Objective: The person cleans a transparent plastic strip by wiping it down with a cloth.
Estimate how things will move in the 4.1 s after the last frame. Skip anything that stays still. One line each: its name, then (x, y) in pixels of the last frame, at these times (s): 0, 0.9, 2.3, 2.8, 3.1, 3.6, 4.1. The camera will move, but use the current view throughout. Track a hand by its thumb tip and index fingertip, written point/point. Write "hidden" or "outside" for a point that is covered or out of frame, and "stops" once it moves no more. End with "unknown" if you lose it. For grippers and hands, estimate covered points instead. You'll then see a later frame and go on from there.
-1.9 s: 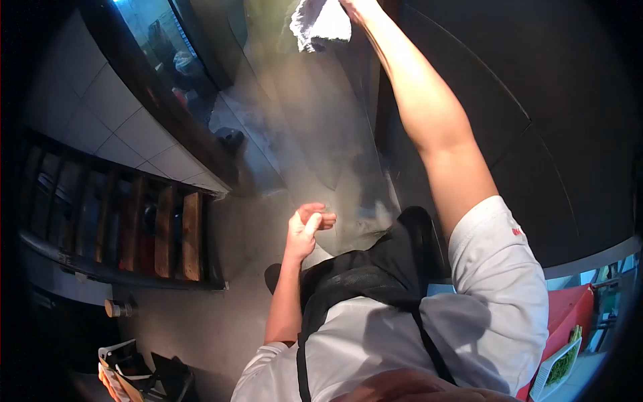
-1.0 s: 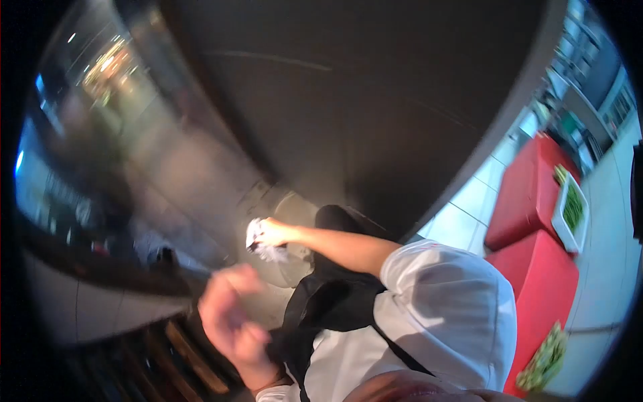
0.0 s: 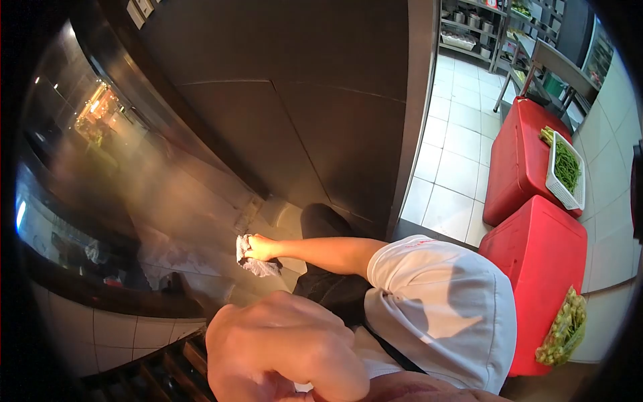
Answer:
light grey cleaning cloth: (251, 258) (255, 246) (273, 210) (109, 162) (129, 203) (171, 236) (142, 171)
transparent plastic curtain strip: (181, 211) (172, 181) (187, 221) (177, 225) (177, 220) (186, 227) (203, 227)
left hand: (377, 378)/outside (204, 260)/(161, 237) (216, 266)/(218, 261) (239, 270)/(240, 260) (228, 261)/(230, 252) (231, 269)/(230, 261) (250, 279)/(258, 274)
right hand: (242, 256)/(252, 249) (248, 248)/(256, 241) (269, 209)/(262, 207) (120, 181)/(111, 169) (142, 218)/(132, 215) (183, 247)/(163, 251) (147, 191)/(136, 185)

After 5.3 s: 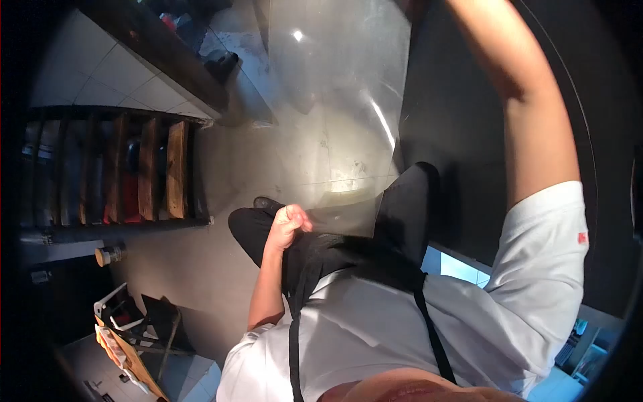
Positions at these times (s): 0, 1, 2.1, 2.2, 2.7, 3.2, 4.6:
light grey cleaning cloth: hidden (376, 147) (321, 138) (318, 127) (327, 109) (351, 97) (337, 146)
transparent plastic curtain strip: (354, 126) (345, 99) (328, 101) (331, 91) (314, 85) (307, 83) (323, 97)
left hand: (300, 215)/(303, 219) (324, 172)/(327, 173) (254, 133)/(307, 105) (245, 145)/(304, 106) (251, 157)/(311, 110) (253, 157)/(316, 128) (268, 135)/(324, 107)
right hand: outside (421, 118)/(399, 109) (301, 186)/(291, 166) (295, 159)/(293, 142) (304, 139)/(312, 113) (333, 108)/(336, 90) (311, 189)/(311, 164)

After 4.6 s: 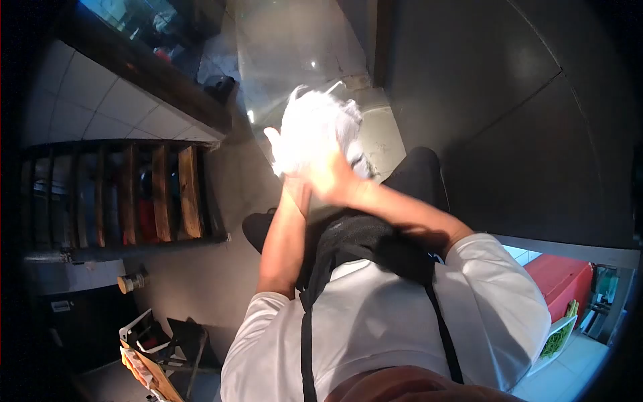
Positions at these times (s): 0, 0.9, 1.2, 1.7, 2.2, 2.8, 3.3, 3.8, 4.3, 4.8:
light grey cleaning cloth: (320, 129) (307, 141) (312, 127) (295, 148) (303, 136) (350, 113) (352, 128) (358, 172) (344, 125) (383, 107)
transparent plastic curtain strip: (301, 90) (306, 73) (294, 72) (297, 78) (307, 78) (309, 87) (320, 75) (332, 82) stops
left hand: (261, 131)/(306, 100) (292, 120)/(323, 103) (270, 129)/(320, 105) (279, 128)/(308, 102) (348, 140)/(337, 110) (284, 144)/(314, 106) (300, 129)/(293, 131) (303, 113)/(293, 109) (300, 167)/(291, 162) (278, 157)/(301, 143)
right hand: (302, 169)/(300, 149) (300, 184)/(298, 167) (310, 158)/(305, 147) (294, 188)/(282, 171) (295, 176)/(288, 153) (339, 86)/(331, 85) (354, 116)/(350, 113) (352, 169)/(350, 165) (343, 118)/(338, 115) (385, 64)/(368, 76)

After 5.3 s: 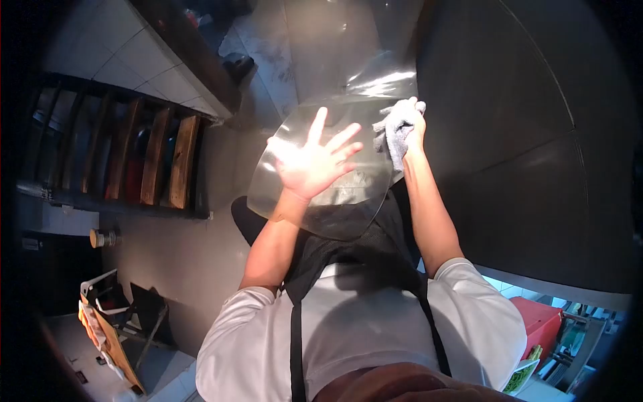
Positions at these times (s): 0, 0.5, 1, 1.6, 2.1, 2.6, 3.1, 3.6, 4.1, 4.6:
light grey cleaning cloth: (400, 129) (420, 129) (338, 121) (354, 127) (339, 142) (310, 160) (332, 135) (321, 134) (324, 135) (309, 167)
transparent plastic curtain strip: (342, 126) (312, 135) (335, 136) (340, 137) (337, 138) (336, 128) (340, 127) (341, 116) (320, 138) (325, 133)
left hand: (266, 139)/(324, 108) (254, 125)/(299, 101) (285, 131)/(335, 111) (292, 135)/(366, 131) (290, 131)/(329, 123) (276, 132)/(317, 112) (289, 126)/(331, 111) (289, 131)/(326, 114) (264, 156)/(311, 126) (268, 134)/(325, 121)
right hand: (407, 102)/(398, 107) (440, 120)/(416, 120) (315, 134)/(318, 127) (354, 124)/(344, 135) (340, 161)/(335, 146) (303, 199)/(298, 163) (319, 163)/(317, 153) (305, 160)/(305, 151) (307, 161)/(300, 139) (296, 206)/(284, 187)

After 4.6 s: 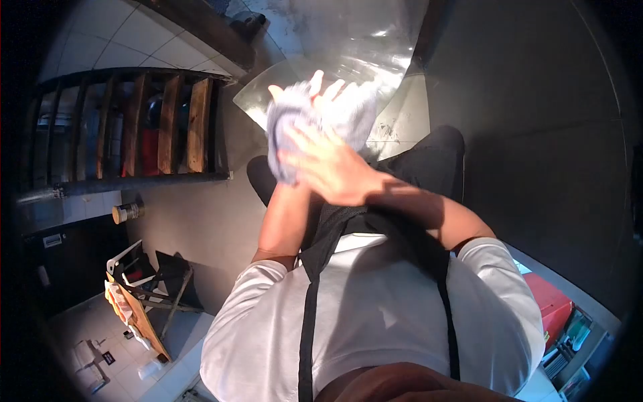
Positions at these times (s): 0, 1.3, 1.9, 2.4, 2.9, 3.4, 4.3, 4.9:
light grey cleaning cloth: (318, 126) (329, 120) (396, 99) (386, 90) (410, 98) (370, 127) (395, 68) (394, 76)
transparent plastic curtain strip: (337, 85) (326, 81) (335, 94) (351, 98) (395, 45) (383, 63) (362, 69) (338, 47)
left hand: (270, 92)/(335, 72) (278, 122)/(306, 101) (285, 129)/(337, 113) (299, 127)/(309, 116) (310, 122)/(295, 112) (353, 70)/(348, 63) (342, 85)/(382, 87) (277, 60)/(321, 34)
right hand: (305, 170)/(291, 149) (308, 148)/(300, 119) (425, 83)/(415, 78) (397, 69)/(391, 66) (402, 85)/(404, 86) (374, 105)/(369, 105) (362, 89)/(361, 83) (388, 51)/(376, 54)

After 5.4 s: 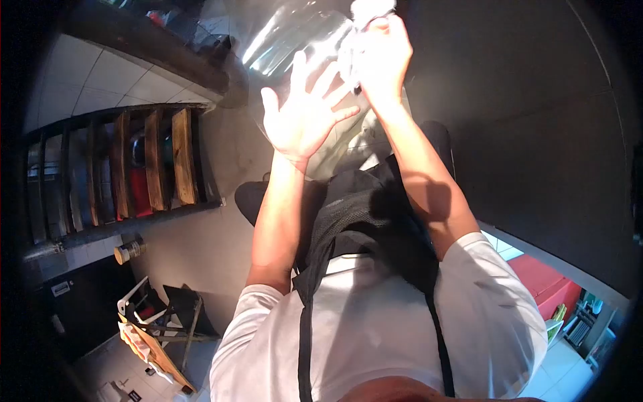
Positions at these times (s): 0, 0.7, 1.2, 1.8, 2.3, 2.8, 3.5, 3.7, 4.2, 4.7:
light grey cleaning cloth: (362, 42) (292, 127) (314, 80) (351, 61) (329, 46) (283, 157) (289, 93) (326, 43) (307, 106) (290, 144)
transparent plastic curtain strip: (306, 70) (295, 90) (274, 81) (310, 102) (313, 121) (309, 106) (310, 117) (311, 128) (305, 125) (288, 118)
left hand: (263, 85)/(309, 52) (235, 100)/(298, 61) (231, 109)/(294, 59) (222, 76)/(287, 37) (233, 100)/(298, 49) (229, 87)/(286, 41) (239, 93)/(295, 51) (234, 97)/(301, 56) (269, 87)/(296, 76) (243, 114)/(279, 86)
right hand: (350, 42)/(350, 37) (275, 167)/(263, 146) (288, 118)/(285, 90) (335, 36)/(337, 28) (315, 52)/(307, 34) (281, 184)/(271, 172) (284, 136)/(275, 113) (306, 74)/(302, 58) (289, 122)/(283, 107) (274, 175)/(262, 148)

